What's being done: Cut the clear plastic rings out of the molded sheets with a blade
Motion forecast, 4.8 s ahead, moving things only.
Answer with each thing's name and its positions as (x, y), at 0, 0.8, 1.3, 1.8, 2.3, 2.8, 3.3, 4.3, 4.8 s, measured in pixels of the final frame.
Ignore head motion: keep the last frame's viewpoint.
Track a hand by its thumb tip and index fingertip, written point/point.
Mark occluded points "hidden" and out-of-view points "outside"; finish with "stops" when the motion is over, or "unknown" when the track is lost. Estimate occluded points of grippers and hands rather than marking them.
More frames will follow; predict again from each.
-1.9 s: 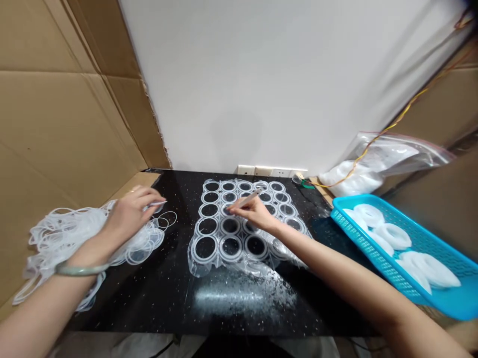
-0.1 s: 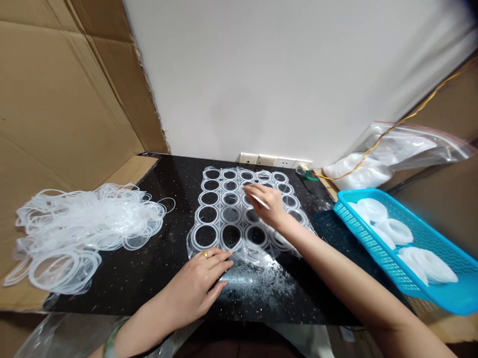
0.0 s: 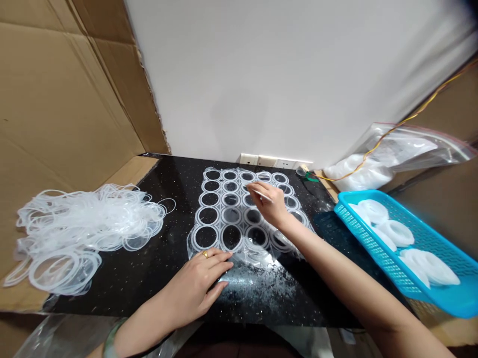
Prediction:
slim metal blade: (260, 194) (248, 206) (248, 211) (248, 200) (246, 190) (246, 194) (247, 167) (246, 178) (236, 193)
bunch of clear plastic cutouts: (247, 187) (230, 215) (230, 215) (235, 197) (229, 197) (229, 198) (240, 165) (230, 185) (228, 185)
left hand: (223, 280)/(237, 267) (226, 247)/(236, 235) (227, 248)/(235, 236) (226, 249)/(236, 237) (229, 225)/(235, 215) (227, 225)/(234, 215) (229, 225)/(235, 215) (229, 207)/(234, 199) (229, 207)/(235, 200)
right hand: (249, 191)/(243, 190) (232, 215)/(232, 219) (232, 218)/(231, 222) (239, 193)/(235, 192) (232, 197)/(230, 200) (232, 200)/(230, 204) (240, 167)/(236, 169) (231, 186)/(231, 188) (230, 190)/(227, 189)

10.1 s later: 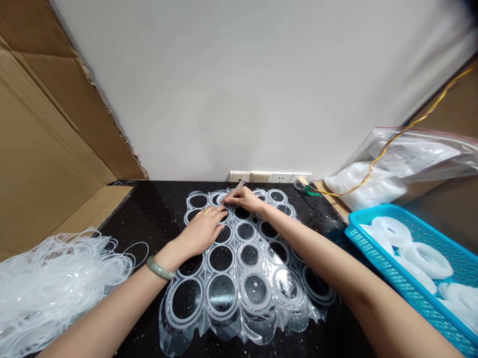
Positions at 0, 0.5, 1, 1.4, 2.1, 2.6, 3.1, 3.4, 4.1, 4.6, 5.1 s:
slim metal blade: (237, 189) (235, 190) (235, 189) (240, 191) (224, 195) (206, 181) (208, 150) (231, 144) (280, 216) (328, 250) (283, 278)
clear molded sheet of rings: (246, 242) (246, 242) (246, 243) (246, 242) (247, 242) (246, 241) (247, 241) (247, 240) (251, 259) stops
bunch of clear plastic cutouts: (222, 200) (222, 200) (222, 199) (221, 200) (218, 199) (206, 177) (205, 142) (211, 163) (230, 243) (87, 277) hidden
left hand: (224, 225)/(229, 214) (223, 225)/(228, 215) (223, 225)/(229, 214) (222, 226)/(228, 214) (222, 226)/(228, 214) (223, 229)/(229, 216) (224, 230)/(230, 217) (222, 228)/(228, 217) (228, 250)/(225, 233) (77, 285)/(85, 274) outside/(263, 343)
right hand: (224, 201)/(224, 203) (223, 201)/(222, 203) (222, 201)/(222, 203) (223, 202)/(223, 206) (219, 197)/(217, 200) (209, 178)/(206, 181) (208, 142)/(203, 147) (210, 153)/(211, 158) (250, 230)/(241, 227) (301, 267)/(295, 261) (266, 305)/(266, 297)

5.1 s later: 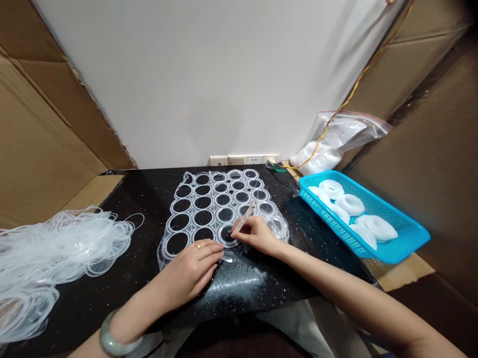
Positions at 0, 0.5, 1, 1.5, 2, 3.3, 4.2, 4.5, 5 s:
slim metal blade: (243, 221) (244, 224) (239, 231) (242, 202) (241, 202) (237, 189) (230, 192) (232, 172) (230, 179)
bunch of clear plastic cutouts: hidden hidden (228, 231) (231, 202) (224, 215) (222, 199) (223, 190) (220, 181) (218, 186)
left hand: (213, 264)/(227, 256) (221, 270)/(236, 257) (219, 273)/(235, 259) (222, 261)/(234, 250) (222, 243)/(231, 233) (225, 229)/(229, 220) (222, 228)/(228, 217) (221, 219)/(226, 212) (220, 210)/(224, 200)
right hand: (230, 236)/(232, 235) (231, 238)/(231, 240) (230, 231)/(226, 233) (232, 201)/(231, 203) (224, 216)/(226, 218) (224, 197)/(223, 199) (225, 189)/(221, 189) (223, 177)/(221, 178) (218, 187)/(219, 189)

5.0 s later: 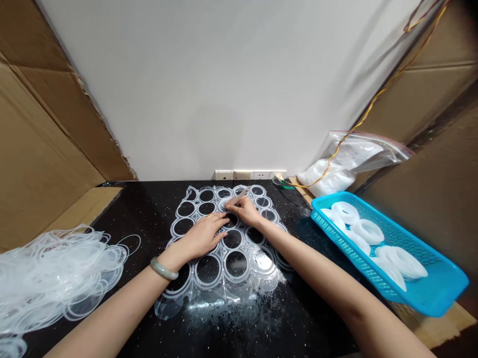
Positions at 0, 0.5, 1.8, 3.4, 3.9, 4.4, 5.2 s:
slim metal blade: (238, 197) (235, 202) (235, 186) (271, 181) (302, 240) (288, 248) (288, 258)
bunch of clear plastic cutouts: (225, 205) (223, 205) (221, 194) (249, 193) hidden hidden hidden
left hand: (226, 233)/(230, 221) (226, 233)/(230, 221) (223, 216)/(226, 206) (229, 214)/(228, 198) unknown
right hand: (225, 206)/(225, 207) (225, 208)/(224, 210) (223, 194)/(222, 195) (253, 187)/(253, 192) (279, 252)/(272, 250) (273, 263)/(271, 265) (274, 266)/(269, 269)

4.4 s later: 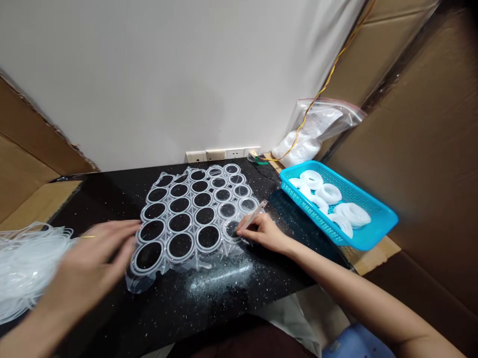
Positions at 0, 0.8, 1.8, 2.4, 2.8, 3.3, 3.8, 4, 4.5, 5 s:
slim metal blade: (252, 217) (252, 225) (243, 198) (243, 202) (236, 214) (242, 199) (242, 200) (241, 204) (242, 203) (236, 214)
left hand: (157, 250)/(171, 232) (236, 263)/(247, 253) (232, 247)/(236, 228) (232, 249)/(235, 230) (234, 250)/(235, 230) (230, 246)/(234, 230) (229, 244)/(232, 229) (229, 245)/(232, 228) stops
right hand: (237, 232)/(238, 234) (239, 234)/(235, 237) (228, 212)/(228, 213) (227, 214)/(228, 215) (226, 217)/(223, 219) (226, 213)/(227, 213) (225, 212)/(225, 213) (225, 214)/(224, 216) stops

